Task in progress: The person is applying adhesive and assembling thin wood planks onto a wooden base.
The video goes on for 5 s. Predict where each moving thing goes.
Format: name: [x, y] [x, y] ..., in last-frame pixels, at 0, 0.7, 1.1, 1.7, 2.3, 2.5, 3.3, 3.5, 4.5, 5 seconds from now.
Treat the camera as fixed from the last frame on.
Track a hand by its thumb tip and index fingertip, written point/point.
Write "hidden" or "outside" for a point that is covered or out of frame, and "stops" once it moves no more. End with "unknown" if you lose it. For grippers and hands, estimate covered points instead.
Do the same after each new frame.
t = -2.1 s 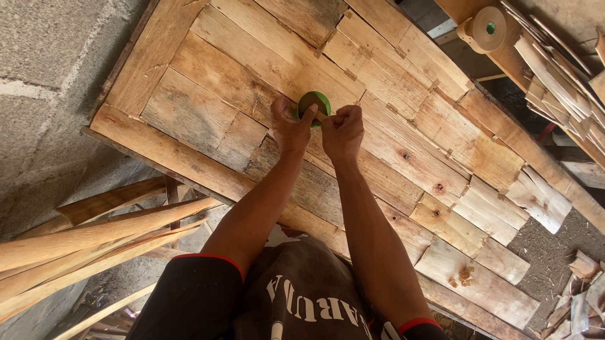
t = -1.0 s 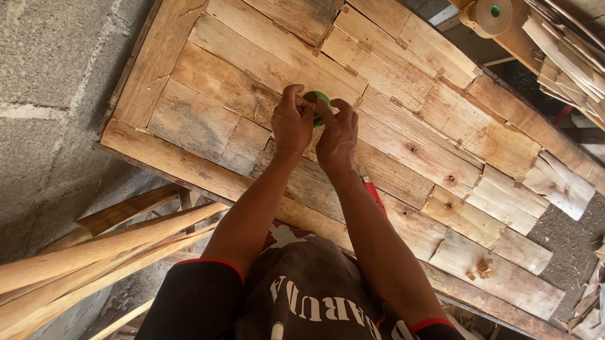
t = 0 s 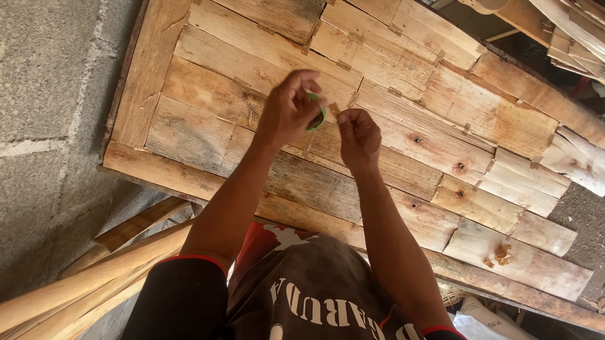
small brown tape strip: [334, 110] [349, 97] [327, 77] stops
left hand: [322, 99]/[318, 76] [306, 89]/[318, 68] [306, 87]/[317, 66] [302, 83]/[313, 64] [296, 84]/[320, 70] [296, 87]/[319, 71] [292, 86]/[315, 70] [294, 83]/[315, 69] [302, 82]/[308, 69] [302, 84]/[309, 71]
right hand: [339, 117]/[337, 119] [356, 100]/[358, 103] [334, 78]/[337, 81] [331, 74]/[336, 78] [329, 76]/[336, 80] [327, 77]/[340, 78] [344, 108]/[334, 74] [347, 110]/[340, 77] [335, 108]/[320, 67] [348, 114]/[342, 80]

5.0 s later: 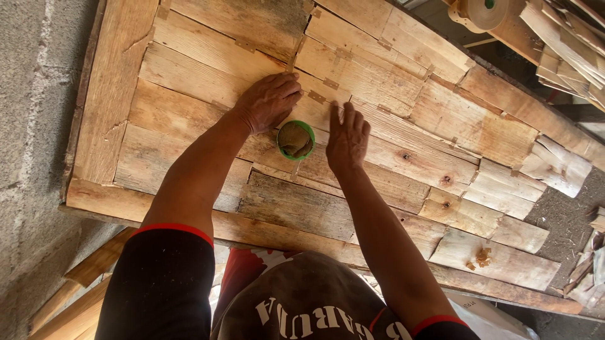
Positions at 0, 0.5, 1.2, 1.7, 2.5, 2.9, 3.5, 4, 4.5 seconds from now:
red utility knife: hidden [362, 198] [398, 164] [344, 109] [337, 105] [337, 104] [336, 109] stops
right hand: [341, 135]/[334, 100] [356, 202]/[376, 191] [394, 160]/[389, 160] [341, 107]/[342, 107] [335, 103]/[339, 112] [334, 103]/[337, 109] [336, 108]/[344, 121] [330, 111]/[334, 115] [336, 109]/[340, 112]

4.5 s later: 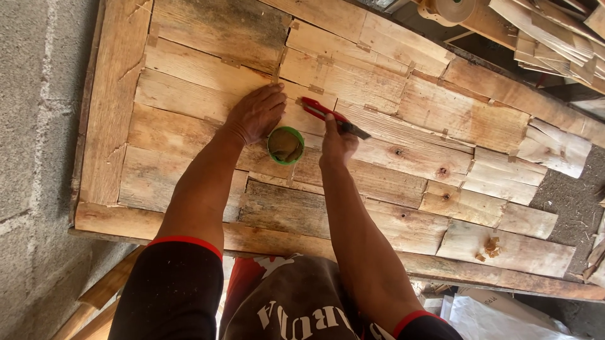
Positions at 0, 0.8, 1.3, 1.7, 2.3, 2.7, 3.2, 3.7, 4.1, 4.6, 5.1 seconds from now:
green plastic cup with sponge: [285, 145] [285, 145] [285, 145] [285, 145] [289, 139] [349, 142] [390, 136] [390, 142] stops
red utility knife: [332, 117] [404, 172] [419, 220] [399, 176] [421, 187] [437, 221] [445, 235] [457, 238] [465, 234] [460, 237] [433, 246]
left hand: [281, 115]/[282, 104] [279, 109]/[286, 100] [244, 106]/[243, 87] [307, 167]/[252, 129] [305, 145]/[256, 123] [363, 151]/[325, 121] [393, 147]/[371, 114] [401, 187]/[382, 159] [412, 275]/[429, 246] [408, 285]/[424, 259] [379, 282]/[392, 258]
right hand: [328, 115]/[332, 117] [404, 169]/[404, 172] [420, 219]/[420, 221] [397, 173]/[401, 178] [420, 184]/[423, 186] [435, 219]/[434, 220] [443, 232]/[442, 233] [454, 236]/[453, 234] [463, 233]/[463, 231] [457, 236]/[456, 233] [429, 244]/[429, 243]

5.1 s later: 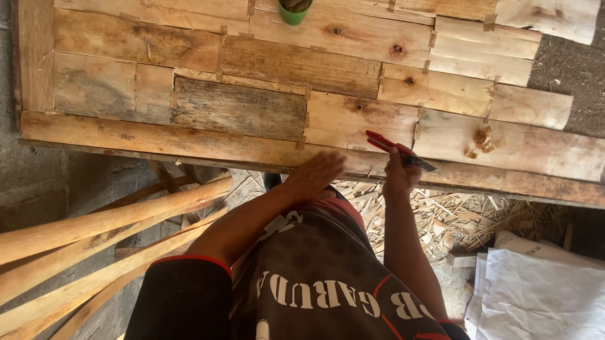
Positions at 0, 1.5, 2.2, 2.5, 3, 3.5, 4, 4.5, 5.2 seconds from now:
red utility knife: [399, 151] [458, 206] [438, 136] [419, 113] [415, 104] [415, 112] [446, 109] [430, 110] [429, 105]
left hand: [336, 196]/[345, 166] [411, 165]/[414, 135] [407, 158]/[407, 132] [408, 162]/[408, 131] [401, 161]/[402, 136] [400, 163]/[402, 137] [399, 159]/[405, 137] [395, 160]/[400, 136] [394, 161]/[399, 136]
right hand: [394, 150]/[396, 150] [455, 203]/[454, 202] [430, 143]/[435, 140] [410, 121]/[418, 118] [399, 119]/[419, 111] [406, 130]/[419, 114] [445, 104]/[430, 109] [418, 114]/[416, 115] [417, 107]/[417, 110]

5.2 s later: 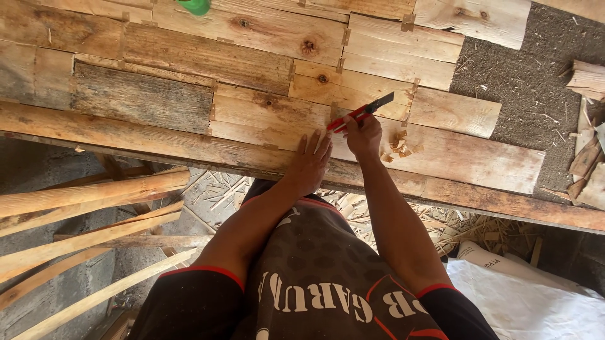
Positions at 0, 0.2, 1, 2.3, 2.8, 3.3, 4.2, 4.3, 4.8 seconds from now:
red utility knife: [360, 112] [361, 112] [364, 122] [381, 136] [343, 136] stops
left hand: [326, 168]/[331, 143] [327, 166]/[330, 141] [328, 166]/[331, 140] [319, 159]/[319, 138] [327, 118]/[329, 93] [346, 55]/[343, 21] [348, 41]/[350, 16] [353, 45]/[350, 16] [358, 50]/[357, 16]
right hand: [347, 114]/[349, 117] [348, 114]/[351, 117] [351, 123]/[351, 127] [369, 135]/[370, 136] [336, 146]/[350, 148] [329, 145]/[351, 148] [327, 142]/[350, 145] stops

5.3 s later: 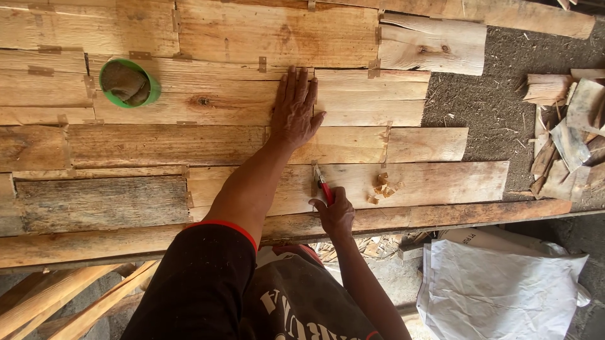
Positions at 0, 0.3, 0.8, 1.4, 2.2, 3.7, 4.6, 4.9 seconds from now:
red utility knife: [324, 189] [342, 163] [327, 77] [323, 72] [332, 73] [429, 182] [425, 215] [425, 215]
small brown tape strip: hidden hidden hidden hidden hidden hidden [361, 200] [308, 212]
left hand: [325, 111]/[314, 76] [324, 110]/[312, 75] [318, 110]/[307, 75] [319, 108]/[306, 74] [319, 109]/[307, 74] [313, 176]/[302, 143] [345, 222]/[336, 206] [301, 199]/[306, 197]
right hand: [310, 200]/[331, 197] [343, 168]/[342, 169] [338, 85]/[336, 80] [345, 84]/[335, 72] [351, 83]/[349, 72] [407, 188]/[412, 183] [365, 197]/[367, 196] [314, 220]/[315, 220]

